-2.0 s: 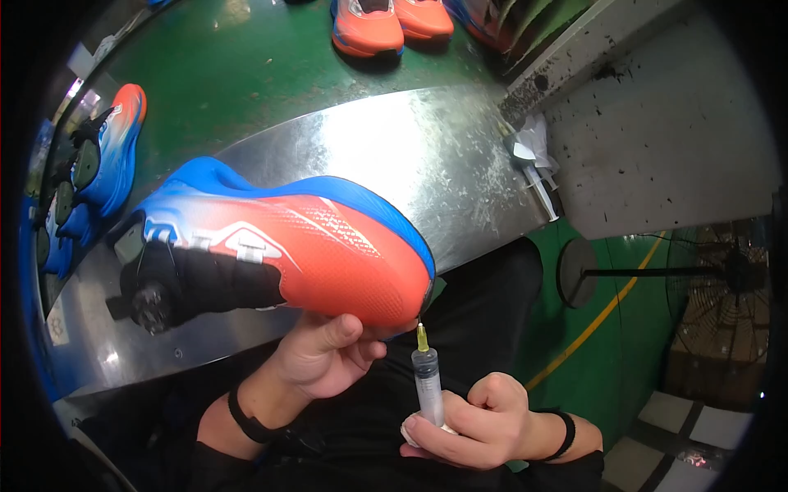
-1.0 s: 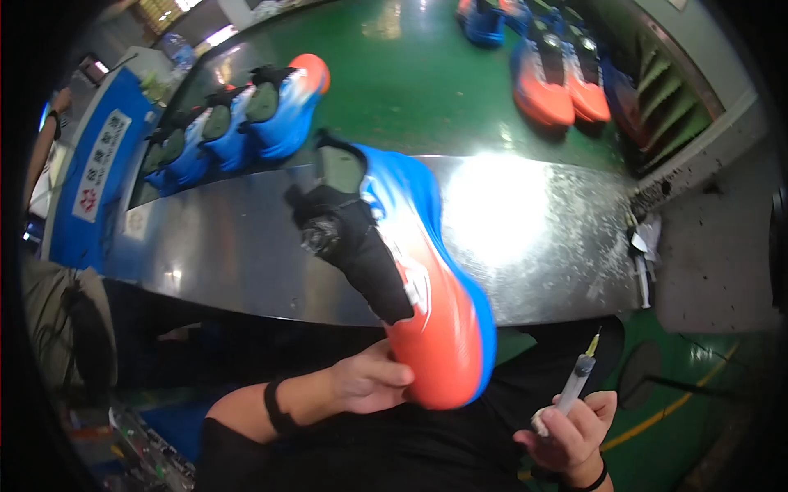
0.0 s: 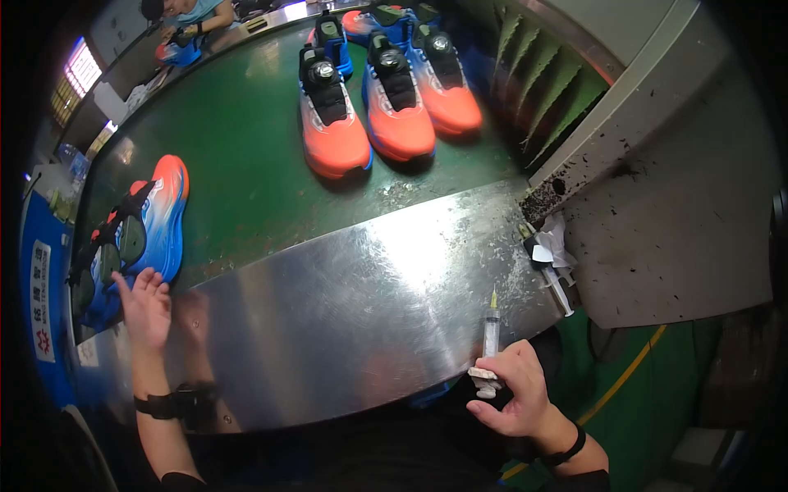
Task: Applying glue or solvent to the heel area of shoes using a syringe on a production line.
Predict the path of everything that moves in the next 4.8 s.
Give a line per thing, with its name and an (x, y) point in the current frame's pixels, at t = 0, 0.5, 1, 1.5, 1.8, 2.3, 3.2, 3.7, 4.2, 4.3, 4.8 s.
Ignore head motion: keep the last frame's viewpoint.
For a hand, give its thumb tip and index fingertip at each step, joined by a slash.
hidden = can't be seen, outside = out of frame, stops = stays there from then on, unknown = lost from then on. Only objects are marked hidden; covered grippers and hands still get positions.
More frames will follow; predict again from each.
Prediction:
syringe with yellow needle and wrapped plunger: (490, 341) (500, 321) (524, 314) (525, 349) (488, 354) (273, 435) (223, 429) (283, 417) (338, 395) (351, 406) (365, 423)
orange and blue sneaker: (158, 224) (166, 242) (307, 330) (334, 306) (312, 329) (283, 378) (272, 383) (270, 380) (267, 364) (268, 365) (281, 351)
left hand: (119, 270)/(147, 272) (131, 268)/(140, 280) (323, 434)/(326, 447) (248, 235)/(258, 242) (230, 280)/(241, 236) (232, 405)/(212, 301) (232, 421)/(203, 316) (216, 397)/(203, 294) (195, 358)/(205, 272) (194, 350)/(210, 274) (193, 278)/(225, 246)
right hand: (470, 403)/(481, 366) (483, 390)/(494, 344) (525, 367)/(521, 316) (528, 421)/(526, 359) (531, 450)/(520, 367) outside outside outside/(328, 468) (399, 450)/(386, 449) (408, 446)/(394, 448) outside/(394, 459)

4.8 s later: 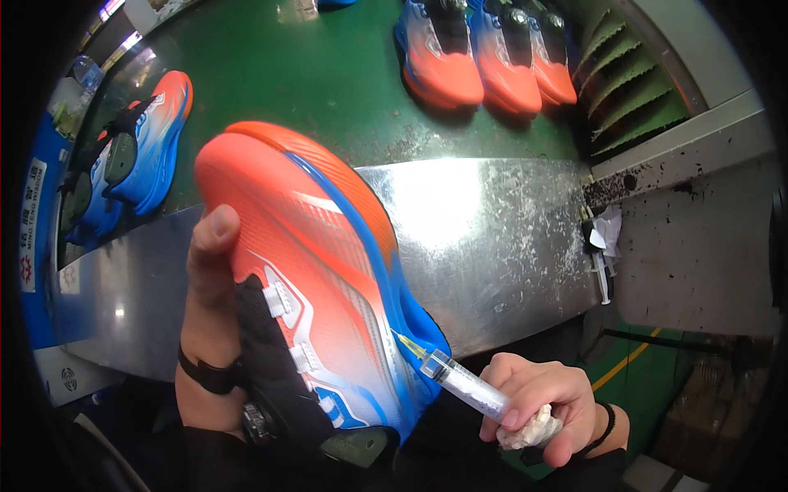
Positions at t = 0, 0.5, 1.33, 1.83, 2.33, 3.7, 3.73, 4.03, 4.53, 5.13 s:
syringe with yellow needle and wrapped plunger: (468, 386) (480, 406) (459, 377) (437, 372) (436, 370) (542, 455) (544, 454) (542, 446) (518, 444) (506, 455)
orange and blue sneaker: (318, 289) (308, 292) (268, 323) (270, 320) (320, 323) (393, 341) (397, 342) (413, 335) (405, 322) (407, 315)
left hand: (232, 178)/(277, 149) (197, 191)/(205, 167) (170, 298)/(172, 274) (171, 365)/(188, 336) (282, 454)/(294, 389) (444, 417)/(469, 394) (447, 415)/(472, 391) (463, 396)/(486, 372) (467, 379)/(479, 350) (463, 382)/(490, 351)
right hand: (569, 468)/(500, 428) (563, 464)/(506, 439) (492, 458)/(477, 415) (453, 455)/(447, 413) (447, 460)/(444, 412) outside outside/(549, 491) outside/(542, 486) outside/(506, 479) (474, 483)/(489, 481)

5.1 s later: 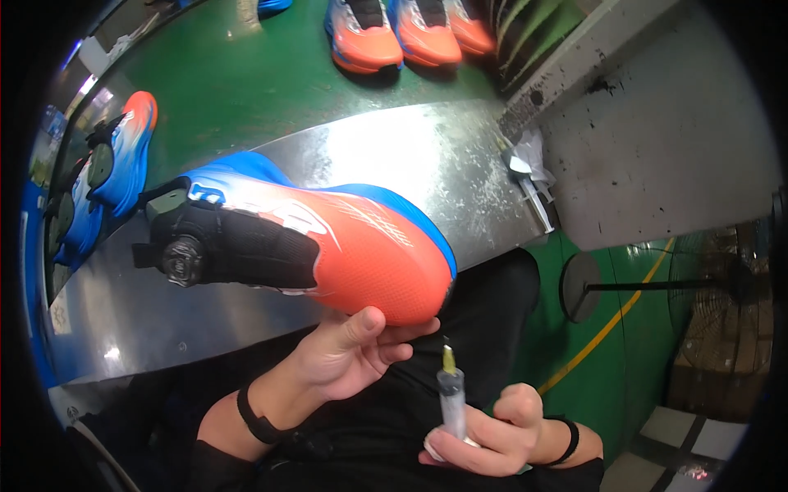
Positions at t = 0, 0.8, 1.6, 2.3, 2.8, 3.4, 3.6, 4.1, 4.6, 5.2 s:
syringe with yellow needle and wrapped plunger: (453, 406) (493, 255) outside outside outside (497, 331) (490, 284) (478, 273) (494, 252) (518, 282)
orange and blue sneaker: (302, 244) (253, 283) (277, 353) (265, 357) (263, 365) (245, 269) (252, 258) (322, 51) (297, 49) (319, 36)
left hand: (365, 307)/(405, 282) (188, 353)/(153, 283) (284, 407)/(196, 349) (281, 413)/(191, 353) (282, 422)/(187, 359) (165, 343)/(166, 303) (205, 365)/(220, 318) (301, 105)/(321, 106) (236, 152)/(217, 116) (283, 104)/(291, 44)
right hand: (423, 442)/(433, 436) (495, 294)/(491, 248) outside outside outside (498, 461)/(506, 379) (490, 397)/(492, 328) (471, 347)/(476, 303) (479, 324)/(489, 284) (502, 341)/(514, 308)

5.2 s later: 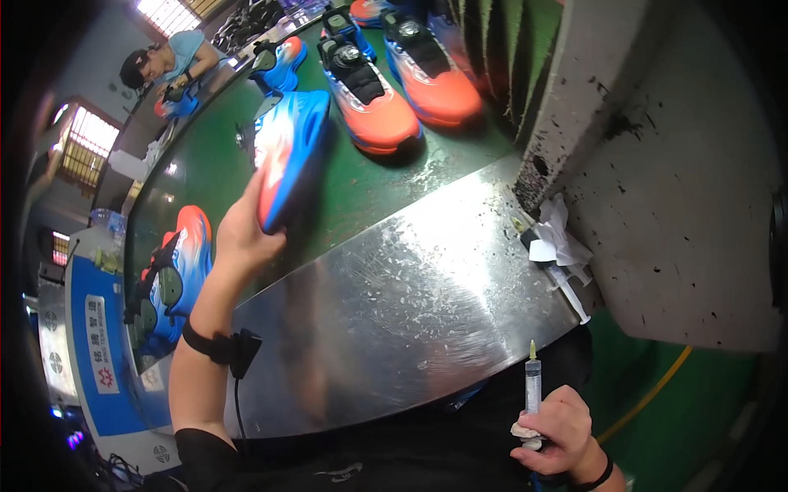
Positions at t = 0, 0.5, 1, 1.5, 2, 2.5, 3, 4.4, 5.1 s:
syringe with yellow needle and wrapped plunger: (533, 390) (517, 375) (475, 371) (493, 376) (499, 334) (498, 377) (283, 466) (216, 439) (288, 436)
orange and blue sneaker: (287, 154) (313, 157) stops
orange and blue sneaker: (182, 264) (182, 264) (182, 264) (227, 339) (308, 325) (301, 321) (292, 375) (292, 389) (289, 381)
left hand: (283, 233)/(266, 171) (212, 293)/(225, 282) (171, 311)/(184, 314) (201, 394)/(233, 411) (209, 310)/(221, 304) (213, 294)/(230, 258) (207, 380)/(223, 313) (206, 420)/(214, 334) (203, 374)/(225, 315)
right hand: (507, 450)/(521, 422) (494, 441)/(504, 409) (461, 434)/(462, 403) (475, 433)/(482, 403) (498, 384)/(514, 328) (499, 450)/(514, 393) outside outside/(228, 486) outside/(310, 485)

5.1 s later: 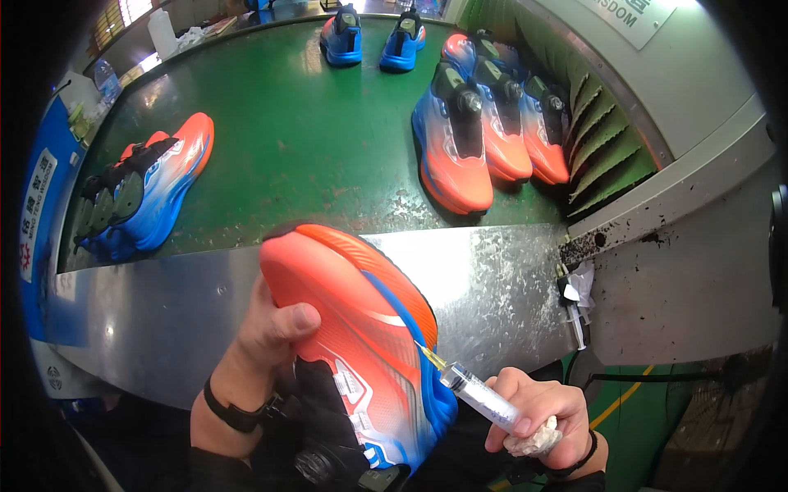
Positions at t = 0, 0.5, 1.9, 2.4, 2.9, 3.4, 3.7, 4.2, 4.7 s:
syringe with yellow needle and wrapped plunger: (480, 396) (471, 433) (449, 413) (438, 417) (461, 465) (524, 485) (533, 478) (522, 477) (497, 476)
orange and blue sneaker: (359, 351) (357, 343) (289, 360) (342, 368) (375, 376) (396, 373) (414, 372) (423, 371) (428, 362)
left hand: (313, 320)/(332, 250) (291, 276)/(327, 249) (181, 367)/(197, 345) (295, 477)/(309, 422) (358, 482)/(388, 425) (432, 454)/(456, 432) (451, 439)/(473, 418) (468, 425)/(488, 405) (466, 423)/(484, 397)
right hand: (576, 462)/(515, 438) (542, 488)/(496, 462) (462, 479)/(458, 445) (452, 488)/(447, 449) outside outside outside outside outside

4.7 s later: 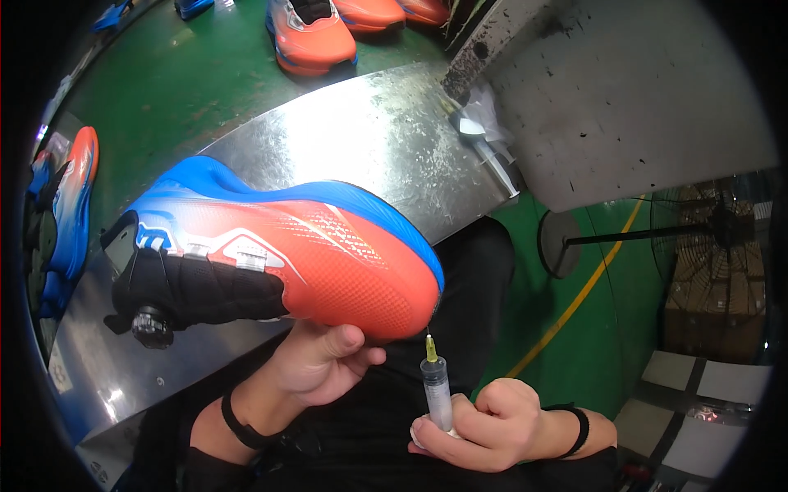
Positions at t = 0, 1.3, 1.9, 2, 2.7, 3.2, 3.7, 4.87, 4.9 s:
syringe with yellow needle and wrapped plunger: (437, 396) (429, 299) (416, 259) (417, 260) (425, 240) (457, 185) (449, 220) (47, 303) (46, 303)
orange and blue sneaker: (283, 258) (187, 147) (239, 23) stops
orange and blue sneaker: (69, 207) (69, 207) (69, 207) (69, 207) (116, 227) (216, 237) (213, 211) (166, 302) (167, 302)
left hand: (343, 328)/(374, 285) (155, 254)/(188, 203) (47, 274)/(62, 271) (46, 265)/(60, 266) (94, 331)/(117, 351) (110, 210)/(118, 200) (163, 135)/(175, 136) (127, 353)/(90, 232) (129, 350)/(92, 232)
right hand: (420, 431)/(419, 429) (410, 372)/(415, 338) (402, 341)/(406, 294) (400, 342)/(404, 295) (417, 323)/(420, 275) (453, 241)/(457, 191) (480, 314)/(472, 239) unknown

